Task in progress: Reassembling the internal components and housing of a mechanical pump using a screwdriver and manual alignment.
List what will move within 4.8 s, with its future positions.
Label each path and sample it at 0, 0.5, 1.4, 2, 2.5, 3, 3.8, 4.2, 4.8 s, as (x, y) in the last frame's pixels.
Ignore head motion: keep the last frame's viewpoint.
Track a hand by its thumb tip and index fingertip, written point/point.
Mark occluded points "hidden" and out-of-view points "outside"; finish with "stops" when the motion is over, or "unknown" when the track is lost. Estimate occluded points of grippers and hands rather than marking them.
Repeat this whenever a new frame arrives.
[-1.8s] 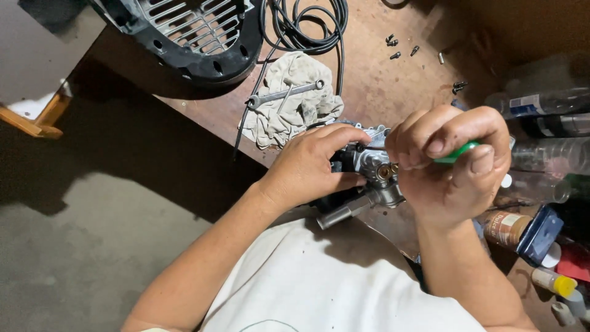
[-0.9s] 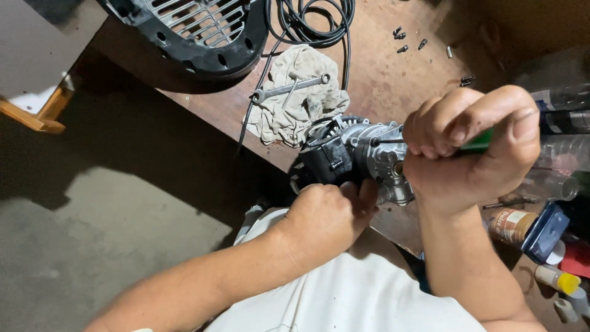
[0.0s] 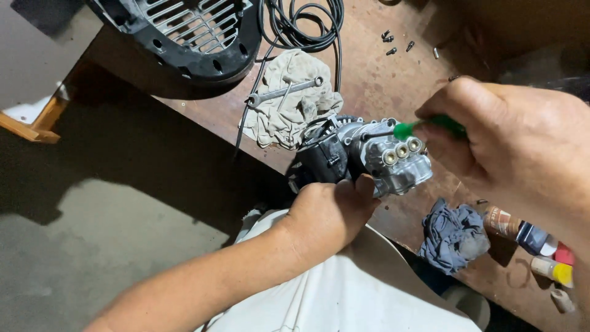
green-handled screwdriver: (413, 129) (414, 132) (415, 133) (417, 136) (467, 128) (407, 161) hidden hidden hidden
silver pump head with pipes: (398, 159) (396, 159) (394, 160) (395, 160) (396, 161) (393, 161) (387, 158) (385, 160) (378, 163)
pump motor body with black box: (332, 152) (329, 155) (328, 155) (329, 156) (328, 156) (341, 156) (350, 153) (354, 161) (342, 165)
left hand: (356, 206)/(364, 194) (363, 203)/(358, 200) (351, 204)/(366, 200) (379, 205)/(354, 191) (367, 199)/(356, 193) (375, 203)/(355, 191) (386, 195)/(364, 172) (364, 140)/(362, 142) (366, 146)/(385, 133)
right hand: (420, 132)/(434, 106) (448, 138)/(422, 109) (428, 131)/(443, 99) (430, 137)/(423, 101) (478, 129)/(470, 108) (408, 169)/(410, 164) (408, 130)/(393, 131) (409, 133)/(398, 135) (414, 133)/(398, 139)

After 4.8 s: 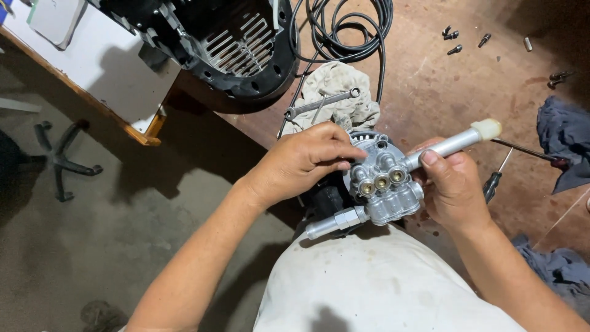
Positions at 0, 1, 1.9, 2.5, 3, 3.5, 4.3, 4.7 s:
left hand: (349, 167)/(367, 156) (349, 165)/(361, 160) (355, 166)/(358, 156) (346, 167)/(350, 155) (344, 160)/(347, 150) (344, 158)/(346, 149) (329, 140)/(338, 145) (317, 143)/(331, 151)
right hand: (425, 154)/(414, 159) (425, 154)/(414, 159) (421, 152)/(413, 153) (421, 152)/(413, 153) (420, 152)/(414, 153) (420, 150)/(413, 153) (430, 157)/(404, 153) (433, 154)/(405, 149)

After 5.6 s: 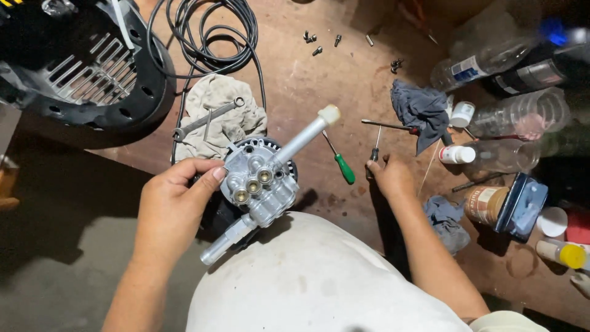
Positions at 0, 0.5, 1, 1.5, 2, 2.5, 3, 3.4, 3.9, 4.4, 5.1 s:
black and orange screwdriver: (374, 153) (363, 140) (268, 159) (273, 141) (340, 59) (333, 105) hidden hidden hidden hidden (318, 117)
silver pump head with pipes: (260, 187) (240, 195) (238, 191) (243, 191) (245, 189) (279, 184) (281, 168) hidden hidden hidden (268, 190)
dark socket-head bolt: (227, 172) (228, 173) (231, 170) (234, 169) (235, 143) (235, 116) hidden hidden hidden hidden hidden
left hand: (219, 169)/(224, 167) (223, 176)/(231, 167) (226, 175)/(232, 163) (230, 174)/(235, 159) (223, 175)/(231, 164) (230, 125)/(236, 121) (372, 65)/(367, 68) (369, 76)/(364, 78) (376, 79)/(372, 74) (388, 75)/(380, 80) (403, 57)/(414, 54)
right hand: (371, 164)/(384, 161) (392, 149)/(368, 124) (289, 162)/(304, 145) (290, 129)/(286, 139) (365, 77)/(349, 52) (332, 127)/(318, 117) (300, 135)/(299, 140) (250, 189)/(251, 183) (309, 141)/(322, 143) (314, 148)/(332, 141) (316, 142)/(288, 130)

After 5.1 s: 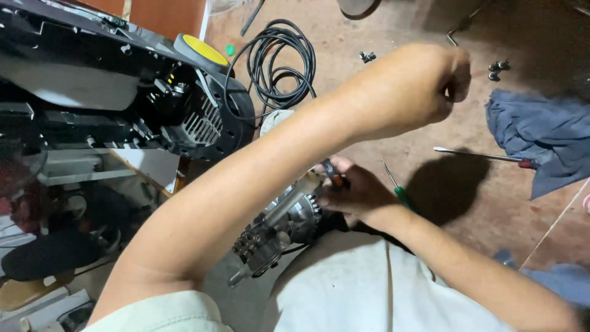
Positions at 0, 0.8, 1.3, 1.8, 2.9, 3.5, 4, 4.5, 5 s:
black and orange screwdriver: (330, 171) (437, 165) stops
silver pump head with pipes: (261, 242) (257, 238) (257, 238) (257, 238) (257, 238) (257, 238) (258, 240) (233, 240) (233, 227)
pump motor body with black box: (288, 219) (288, 219) (288, 219) (288, 219) (288, 219) (288, 219) (281, 216) (254, 221) (271, 227)
dark socket-head bolt: hidden hidden (382, 228) (383, 233) (512, 89) (501, 86) stops
left hand: (436, 102)/(455, 97) (399, 234)/(391, 226) (375, 240)/(374, 223) (371, 231)/(378, 218) (282, 321)/(296, 288) (227, 306)/(225, 282) (256, 280)/(260, 251) (233, 256)/(235, 233) (256, 244)/(280, 192)
right hand: (319, 199)/(318, 172) (420, 222)/(414, 205) (402, 224)/(405, 220) (384, 240)/(387, 235) (496, 94)/(507, 92) (482, 130)/(492, 118) (316, 210)/(319, 204) (248, 263)/(276, 217) (248, 236)/(271, 200)

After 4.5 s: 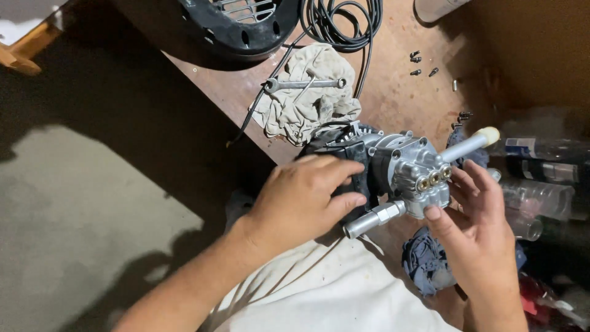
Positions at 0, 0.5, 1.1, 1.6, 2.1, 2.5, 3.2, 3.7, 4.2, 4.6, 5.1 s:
silver pump head with pipes: (421, 176) (410, 160) (412, 161) (412, 160) (490, 155) (475, 168) (488, 187) (488, 174) (521, 201) (531, 217) (543, 228)
pump motor body with black box: (358, 161) (352, 175) (349, 174) (350, 172) (365, 172) (364, 172) (368, 169) (367, 168) (358, 161) stops
small metal seal ring: hidden hidden hidden hidden hidden hidden hidden (465, 156) (497, 176) (497, 191) (488, 196)
left hand: (360, 200)/(360, 170) (375, 189)/(431, 138) (366, 182)/(418, 146) (365, 183)/(419, 144) (364, 183)/(416, 140) (365, 182)/(421, 137) (384, 177)/(425, 118) (398, 168)/(411, 114) (499, 188)/(507, 164) (494, 201)/(493, 180) (488, 205)/(488, 181)
right hand: (431, 207)/(469, 161) (386, 177)/(437, 144) (394, 180)/(434, 151) (396, 179)/(435, 153) (468, 174)/(522, 140) (452, 189)/(491, 154) (485, 208)/(492, 172) (501, 190)/(459, 164) (522, 215)/(498, 201) (522, 226)/(516, 208) (546, 221)/(514, 210)

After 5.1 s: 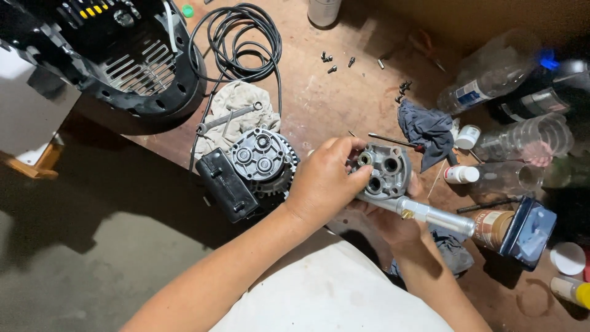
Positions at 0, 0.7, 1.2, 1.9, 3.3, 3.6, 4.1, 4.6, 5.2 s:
silver pump head with pipes: (383, 172) (385, 176) (381, 179) (380, 179) (351, 159) (353, 166) (341, 167) stops
small metal seal ring: (365, 160) (366, 166) (366, 168) (366, 168) (322, 154) (327, 161) (266, 142) stops
left hand: (366, 168)/(360, 146) (368, 175)/(364, 156) (366, 176)/(364, 159) (359, 170)/(363, 159) (313, 155)/(317, 150) (320, 161)/(324, 157) (259, 140)/(259, 144) (253, 138)/(255, 142) (259, 146)/(262, 141)
right hand: (418, 165)/(380, 165) (415, 163)/(379, 172) (412, 174)/(375, 171) (405, 179)/(382, 173) (384, 154)/(337, 158) (380, 167)/(356, 158) (365, 169)/(338, 157) (365, 167)/(340, 154) (365, 166)/(344, 154)

